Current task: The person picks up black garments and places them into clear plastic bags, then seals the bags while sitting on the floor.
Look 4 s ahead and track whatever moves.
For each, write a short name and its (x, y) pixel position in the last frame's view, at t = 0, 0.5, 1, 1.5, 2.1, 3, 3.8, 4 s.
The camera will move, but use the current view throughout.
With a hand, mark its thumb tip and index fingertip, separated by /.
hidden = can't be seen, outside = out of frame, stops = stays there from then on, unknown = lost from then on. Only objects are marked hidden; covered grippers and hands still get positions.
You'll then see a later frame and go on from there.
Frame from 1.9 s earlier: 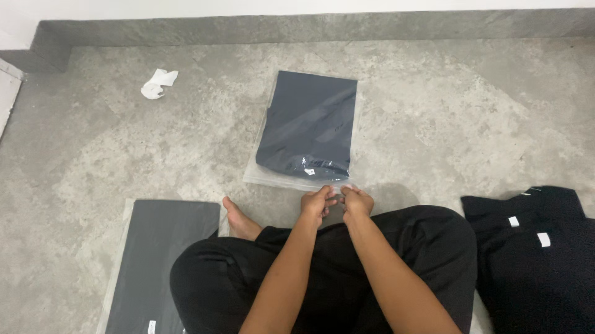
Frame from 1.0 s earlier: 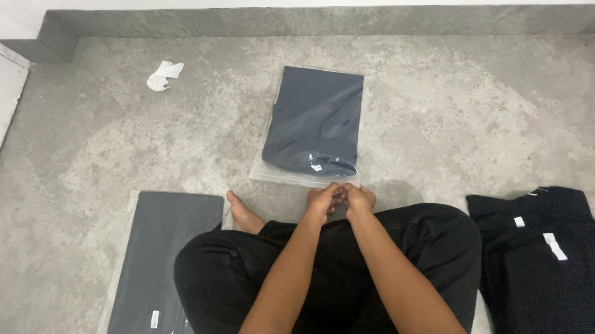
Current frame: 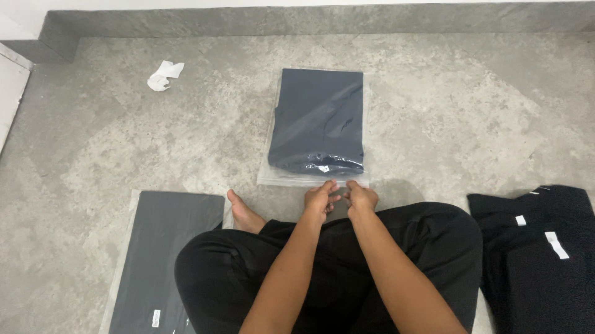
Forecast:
navy shirt in clear plastic bag: (318, 125) (321, 126) (322, 126) (324, 128) (327, 128) (331, 129) stops

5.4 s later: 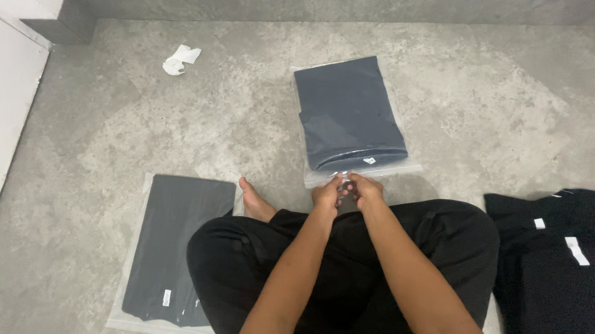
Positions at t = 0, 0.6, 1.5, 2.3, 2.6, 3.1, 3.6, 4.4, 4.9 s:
navy shirt in clear plastic bag: (350, 118) (351, 116) (351, 118) (344, 137) (345, 141) (345, 142) (345, 143) (345, 149) (343, 139)
left hand: (341, 174)/(342, 182) (338, 178)/(339, 184) (324, 182)/(323, 185) (330, 180)/(325, 167) (334, 181)/(325, 168) (318, 164)/(307, 147) (306, 155)/(293, 150) (311, 158)/(301, 145) (303, 135)/(302, 118)
right hand: (347, 174)/(354, 177) (343, 177)/(348, 179) (354, 171)/(374, 179) (345, 175)/(343, 169) (377, 160)/(386, 146) (359, 172)/(369, 153) (366, 160)/(381, 145) (381, 155)/(395, 151) (372, 146)/(375, 128)

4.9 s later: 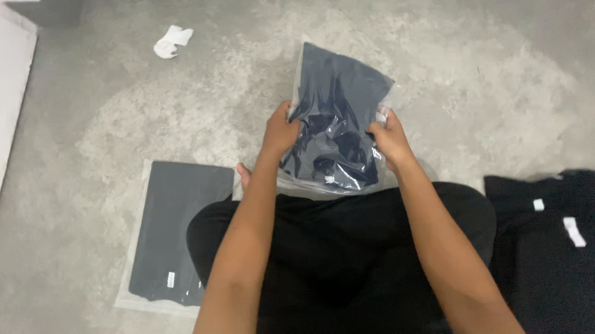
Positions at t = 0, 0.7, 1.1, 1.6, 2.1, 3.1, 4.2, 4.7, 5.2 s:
navy shirt in clear plastic bag: (338, 123) (325, 117) (309, 130) (266, 156) (317, 143) (211, 225) stops
folded black T-shirt: (562, 281) (562, 281) (562, 281) (562, 281) (562, 281) (562, 281) outside outside outside
left hand: (297, 120)/(297, 103) (251, 74)/(272, 54) (255, 102)/(265, 67) (271, 194)/(255, 153) (310, 181)/(312, 136) (210, 170)/(208, 161) (539, 278)/(523, 256) (538, 279)/(528, 260) (570, 301)/(549, 289)
right hand: (368, 130)/(372, 111) (365, 159)/(394, 124) (330, 197)/(356, 171) (292, 210)/(310, 175) (326, 218)/(351, 187) (299, 268)/(289, 257) outside outside outside

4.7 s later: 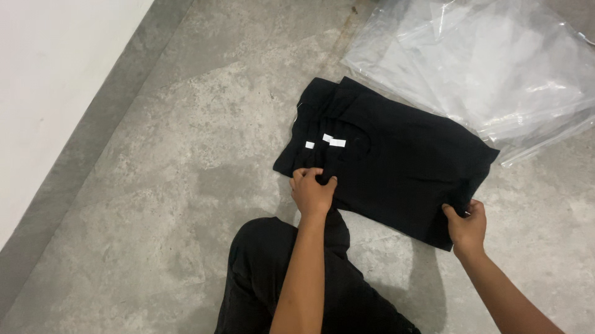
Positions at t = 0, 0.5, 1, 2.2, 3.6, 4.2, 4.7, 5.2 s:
folded black T-shirt: (405, 170) (413, 174) (418, 176) (407, 180) (408, 186) (270, 188) (166, 257) (195, 252)
left hand: (334, 180)/(322, 174) (348, 177)/(344, 176) (350, 178)/(344, 171) (350, 178)/(349, 183) (309, 182)/(311, 171) (132, 286)/(139, 270) outside outside
right hand: (446, 206)/(462, 202) (455, 201)/(461, 201) (461, 200)/(472, 187) (458, 215)/(451, 208) (473, 167)/(475, 153) (277, 164)/(279, 143) (133, 240)/(157, 204) (227, 234)/(236, 219)

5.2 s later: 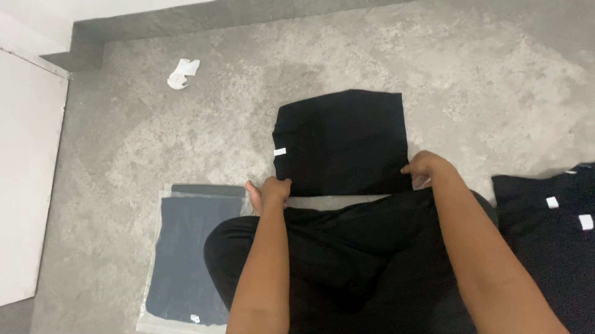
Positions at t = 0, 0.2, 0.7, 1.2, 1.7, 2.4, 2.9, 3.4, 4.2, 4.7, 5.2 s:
left hand: (288, 184)/(279, 187) (281, 178)/(274, 178) (284, 183)/(275, 181) (285, 180)/(273, 174) (333, 160)/(324, 148) outside outside outside outside outside outside
right hand: (403, 171)/(413, 169) (405, 164)/(412, 159) (402, 171)/(412, 171) (416, 155)/(417, 154) (541, 188)/(544, 187) outside outside outside outside outside outside

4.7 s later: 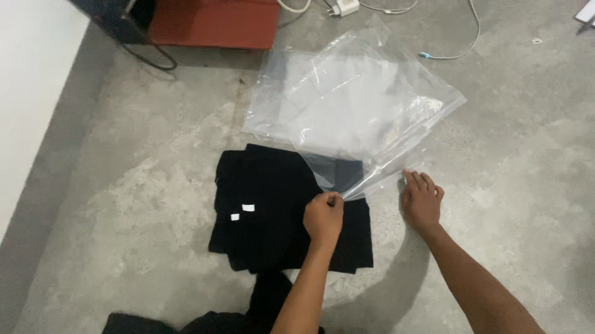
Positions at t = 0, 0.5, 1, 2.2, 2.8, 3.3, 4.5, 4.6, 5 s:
folded black T-shirt: (138, 325) (138, 325) (138, 325) outside outside outside outside outside outside
clear plastic zip bag: (367, 116) (276, 194) (131, 316) outside outside outside outside stops
left hand: (338, 200)/(338, 197) (217, 269)/(221, 257) outside outside outside outside outside outside outside
right hand: (407, 191)/(405, 172) (321, 191)/(334, 185) (151, 278)/(156, 271) outside/(187, 301) outside outside/(147, 318) (128, 289)/(133, 277) (122, 289)/(129, 279) (125, 303)/(131, 286)

